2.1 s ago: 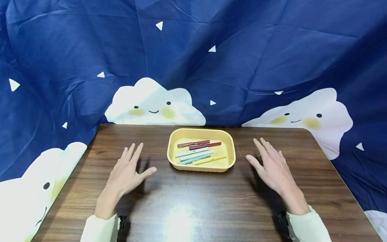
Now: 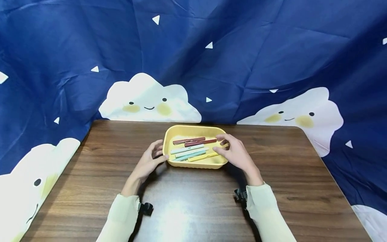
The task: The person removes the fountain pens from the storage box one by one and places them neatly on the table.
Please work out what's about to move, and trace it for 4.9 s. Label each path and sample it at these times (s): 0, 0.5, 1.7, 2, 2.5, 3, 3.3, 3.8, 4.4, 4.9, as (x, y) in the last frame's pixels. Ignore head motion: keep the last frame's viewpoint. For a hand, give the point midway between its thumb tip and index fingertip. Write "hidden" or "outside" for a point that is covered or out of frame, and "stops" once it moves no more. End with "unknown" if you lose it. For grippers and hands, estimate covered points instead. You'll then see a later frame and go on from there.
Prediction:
pale green fountain pen: (192, 152) (192, 152) (191, 151) (190, 152) (188, 151) (188, 147) (189, 146) (190, 146) (192, 144) (196, 142)
right hand: (219, 143) (210, 145) (207, 152) (206, 154) (204, 153) (204, 148) (204, 146) (205, 144) (209, 143) (216, 140)

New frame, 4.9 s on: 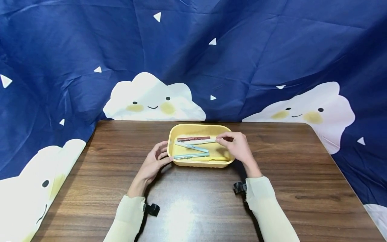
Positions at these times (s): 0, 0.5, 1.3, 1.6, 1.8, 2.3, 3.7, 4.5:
pale green fountain pen: (201, 142) (208, 141) (218, 140) (222, 138) (225, 138) (230, 137) (252, 134) (254, 138)
right hand: (220, 139) (228, 139) (238, 139) (242, 138) (246, 138) (252, 137) (271, 135) (272, 139)

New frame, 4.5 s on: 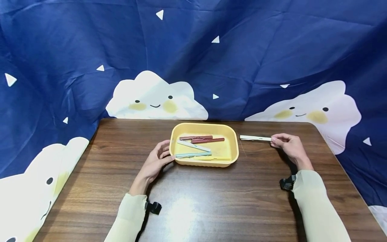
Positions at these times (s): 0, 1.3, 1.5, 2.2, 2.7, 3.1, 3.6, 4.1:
right hand: (275, 139) (273, 137) (274, 136) (272, 131) (262, 129) (254, 128) (239, 131) (223, 132)

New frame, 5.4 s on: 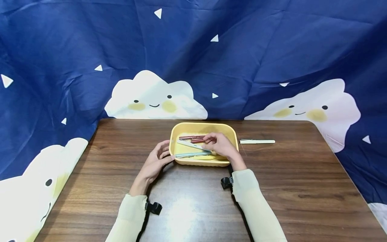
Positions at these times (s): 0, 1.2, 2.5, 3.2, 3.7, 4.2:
pale blue fountain pen: (193, 145) (194, 143) (197, 140) (204, 138) (210, 137) (216, 138)
right hand: (208, 144) (210, 143) (213, 139) (223, 136) (230, 136) (237, 138)

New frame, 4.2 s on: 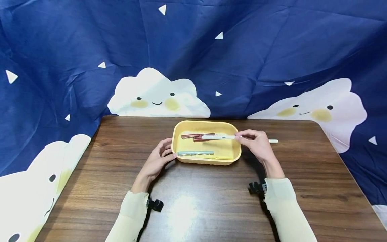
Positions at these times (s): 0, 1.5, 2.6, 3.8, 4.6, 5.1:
pale blue fountain pen: (219, 137) (245, 141) (264, 140) (260, 145) stops
right hand: (240, 137) (265, 140) (283, 142) (278, 145) stops

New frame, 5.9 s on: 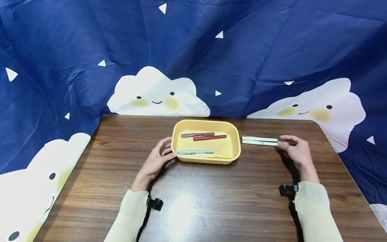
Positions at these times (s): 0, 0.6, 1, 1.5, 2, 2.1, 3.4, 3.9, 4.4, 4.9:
teal fountain pen: (196, 152) (196, 152) (196, 152) (196, 152) (196, 152) (196, 152) (196, 151) (197, 150) (198, 144) (198, 145)
right hand: (282, 140) (270, 135) (258, 131) (246, 130) (228, 135) (226, 135) (211, 151) (213, 151) (212, 145) (212, 144)

